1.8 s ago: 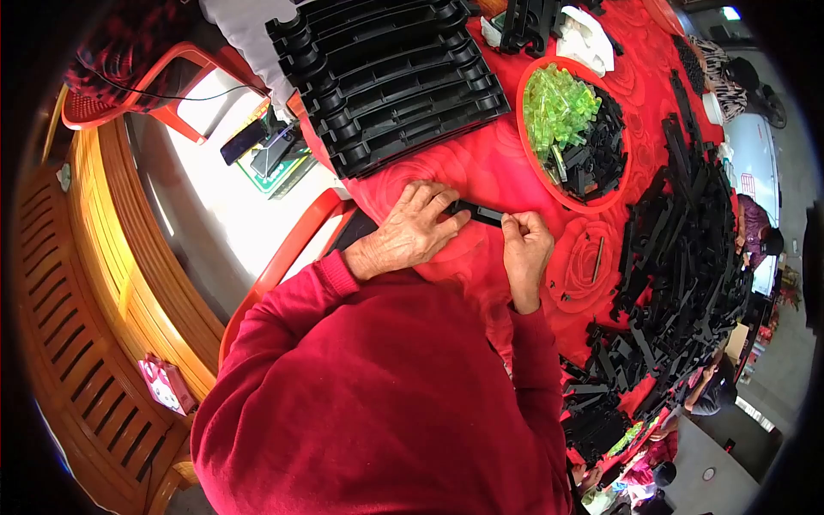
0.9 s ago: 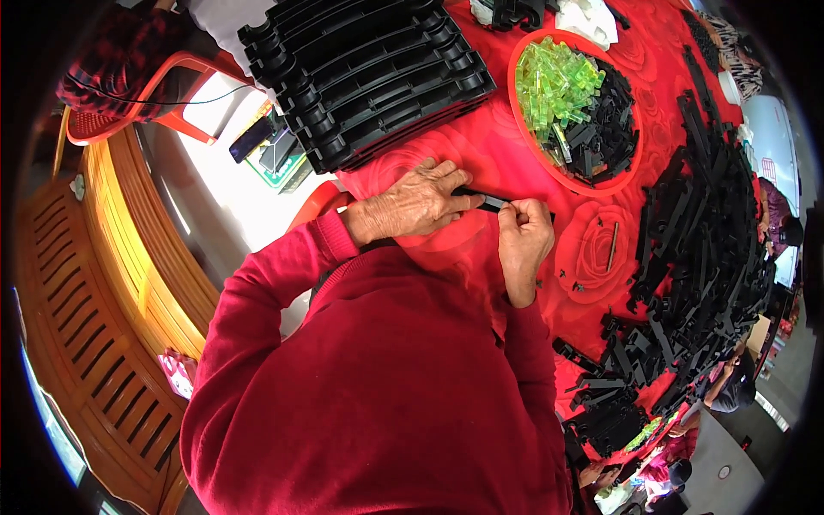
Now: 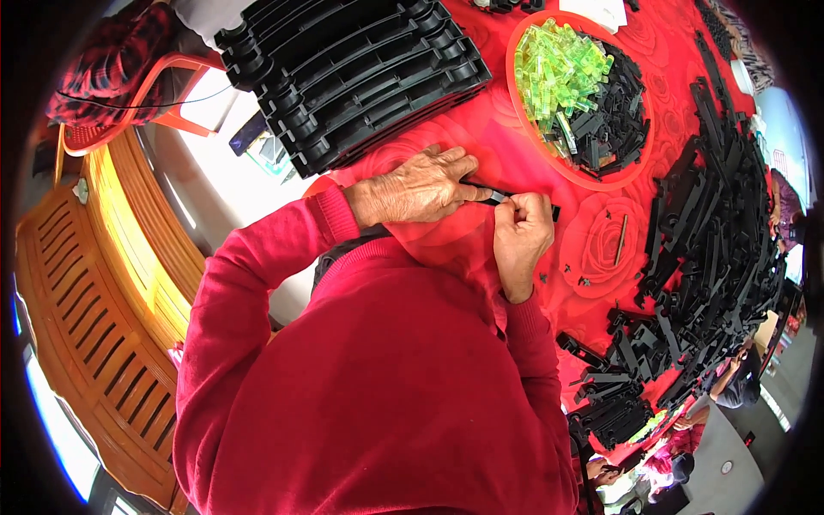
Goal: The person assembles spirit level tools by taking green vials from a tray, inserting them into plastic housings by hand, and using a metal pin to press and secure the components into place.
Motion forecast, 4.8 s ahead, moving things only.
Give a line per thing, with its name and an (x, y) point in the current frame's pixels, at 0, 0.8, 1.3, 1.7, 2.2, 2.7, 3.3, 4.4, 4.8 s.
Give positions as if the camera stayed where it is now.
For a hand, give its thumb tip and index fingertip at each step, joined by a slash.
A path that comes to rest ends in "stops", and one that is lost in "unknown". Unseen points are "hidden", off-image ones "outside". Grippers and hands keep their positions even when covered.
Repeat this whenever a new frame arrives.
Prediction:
long black plastic level housing: (493, 197) (500, 194) (504, 194) (506, 195) (506, 194) (503, 191) (505, 190) (480, 185) (482, 188)
left hand: (462, 203)/(488, 197) (463, 199)/(494, 188) (464, 198)/(501, 189) (462, 200)/(508, 192) (464, 203)/(515, 199) (469, 199)/(515, 194) (465, 197)/(493, 188) (457, 199)/(462, 171) (463, 200)/(466, 174)
right hand: (506, 203)/(512, 205) (526, 200)/(523, 196) (534, 194)/(543, 188) (524, 192)/(541, 196) (522, 196)/(537, 195) (522, 192)/(532, 187) (554, 197)/(553, 198) (495, 184)/(507, 179) (497, 187)/(509, 182)

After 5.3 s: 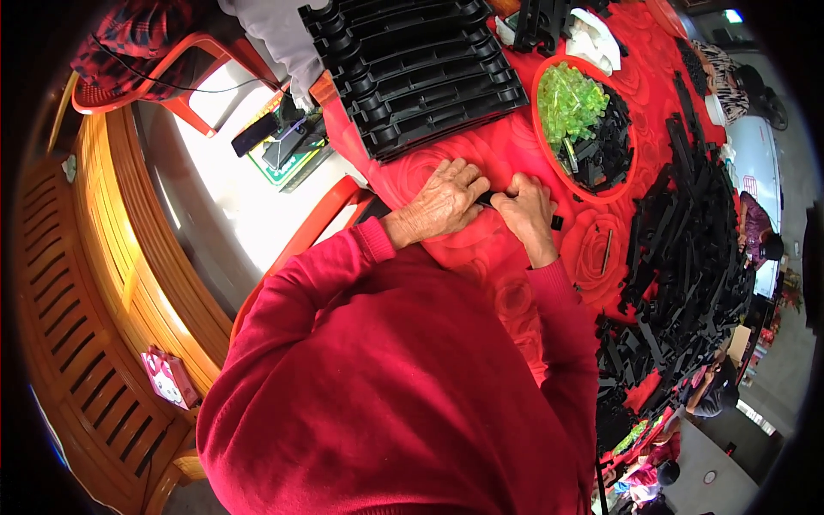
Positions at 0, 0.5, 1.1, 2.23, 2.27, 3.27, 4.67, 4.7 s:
long black plastic level housing: (497, 202) (494, 222) (418, 45) hidden hidden hidden hidden hidden
long black plastic level housing: hidden hidden hidden hidden hidden (620, 245) (485, 195) (486, 198)
left hand: (476, 209)/(482, 189) (471, 234)/(474, 211) (399, 75)/(386, 48) (401, 111)/(409, 96) (420, 141)/(430, 130) (438, 226)/(432, 220) (462, 205)/(472, 171) (462, 204)/(472, 171)
right hand: (498, 200)/(510, 193) (588, 241)/(594, 232) (550, 231)/(555, 229) (587, 236)/(590, 236) (599, 237)/(604, 237) (612, 252)/(628, 258) (513, 217)/(520, 195) (516, 216)/(523, 196)

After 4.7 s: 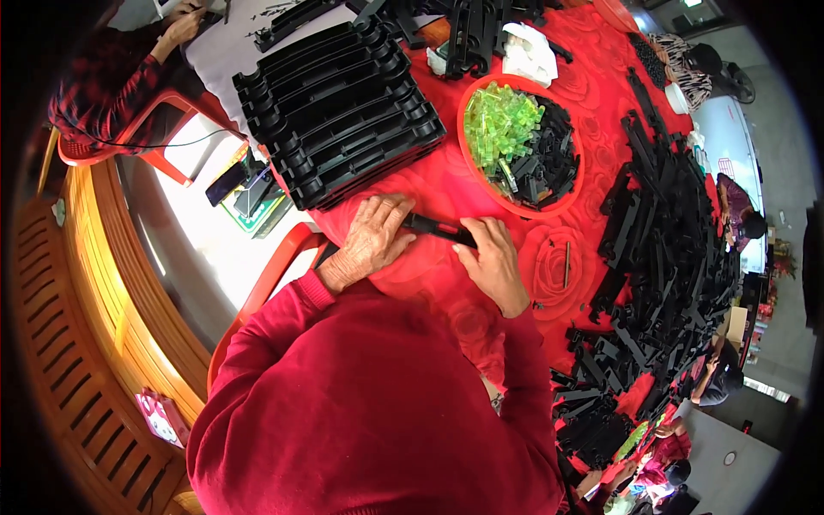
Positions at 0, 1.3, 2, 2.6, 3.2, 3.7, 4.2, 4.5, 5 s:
small green vial: hidden hidden (510, 193) (491, 218) (441, 265) (449, 230) (453, 232) hidden hidden
left hand: (408, 237)/(411, 204) (401, 228)/(404, 201) (399, 225)/(402, 203) (414, 241)/(413, 213) (428, 274)/(430, 262) (418, 244)/(423, 221) (425, 244)/(439, 225) stops
right hand: (462, 242)/(466, 222) (532, 186)/(538, 188) (518, 194)/(514, 185) (506, 217)/(502, 205) (450, 268)/(454, 261) (459, 236)/(465, 231) (456, 241)/(461, 232) (452, 245)/(460, 227) (449, 243)/(456, 228)

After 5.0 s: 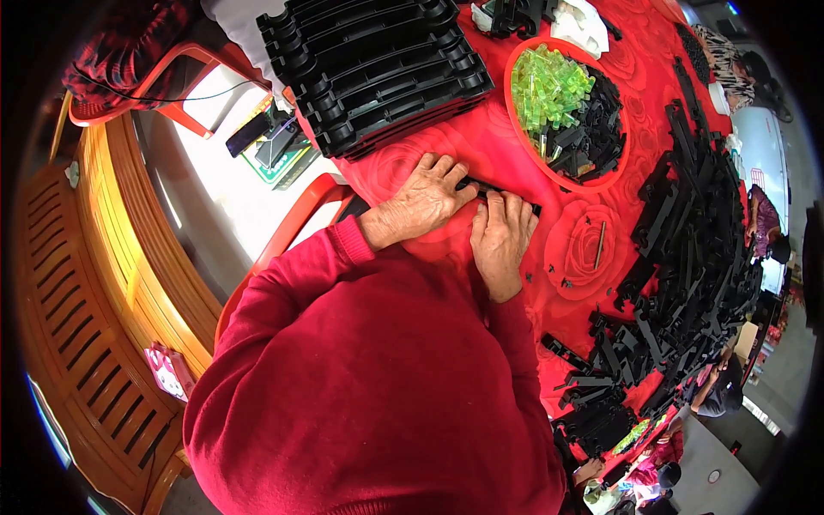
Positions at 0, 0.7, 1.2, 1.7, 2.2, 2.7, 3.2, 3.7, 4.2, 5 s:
small black plastic cover clip: hidden hidden hidden hidden hidden hidden hidden hidden (590, 166) (506, 202)
left hand: (459, 203)/(471, 187) (456, 199)/(466, 185) (456, 197)/(468, 175) (453, 202)/(464, 176) (455, 205)/(466, 174) (449, 198)/(460, 172) (448, 197)/(462, 170) (450, 198)/(462, 170) (454, 195)/(465, 164) (490, 192)/(503, 215)
right hand: (483, 207)/(493, 192) (489, 205)/(492, 193) (504, 193)/(512, 188) (480, 190)/(499, 190) (479, 194)/(497, 191) (546, 211)/(550, 210) (587, 200)/(588, 203) (561, 156)/(573, 165) (597, 152)/(595, 150) (520, 201)/(518, 188)

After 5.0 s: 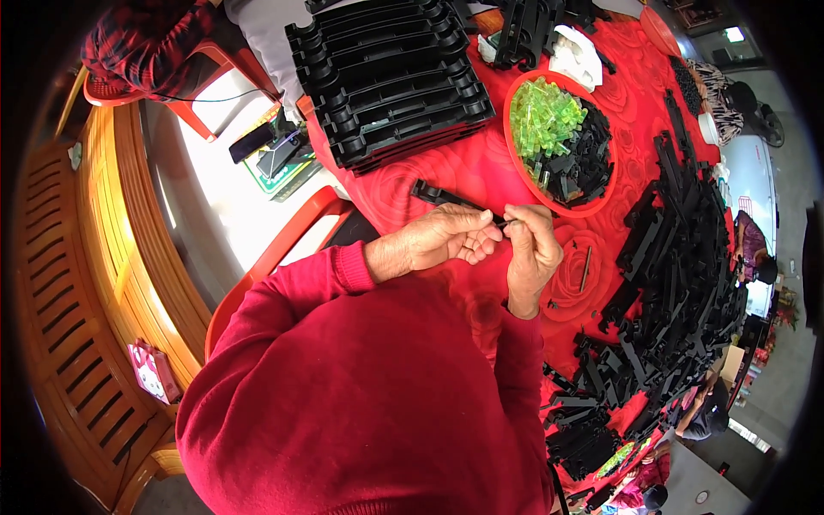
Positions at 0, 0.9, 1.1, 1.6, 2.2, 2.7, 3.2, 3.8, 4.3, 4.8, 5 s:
small black plastic cover clip: (500, 221) (482, 226) (493, 223) (479, 212) stops
left hand: (485, 211)/(496, 234) (470, 220)/(462, 223) (456, 212)/(448, 205) (427, 208)/(431, 197) (427, 218)/(431, 205) (450, 231)/(458, 212) (443, 230)/(460, 213) (460, 210)/(458, 199) (459, 215)/(452, 198) (464, 213)/(452, 197) (471, 213)/(469, 196)
right hand: (512, 220)/(511, 209) (494, 227)/(498, 230) (506, 228)/(510, 230) (496, 217)/(502, 219) (487, 219)/(495, 221) stops

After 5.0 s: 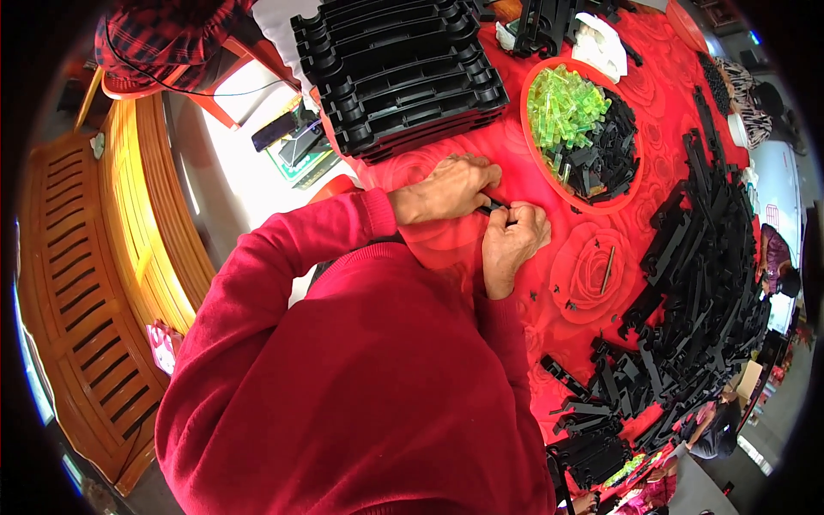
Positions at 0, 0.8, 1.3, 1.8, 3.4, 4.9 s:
left hand: (488, 205)/(486, 187) (449, 220)/(485, 208) (453, 227)/(487, 216) (455, 226)/(491, 212) (463, 227)/(497, 214) (470, 233)/(497, 219)

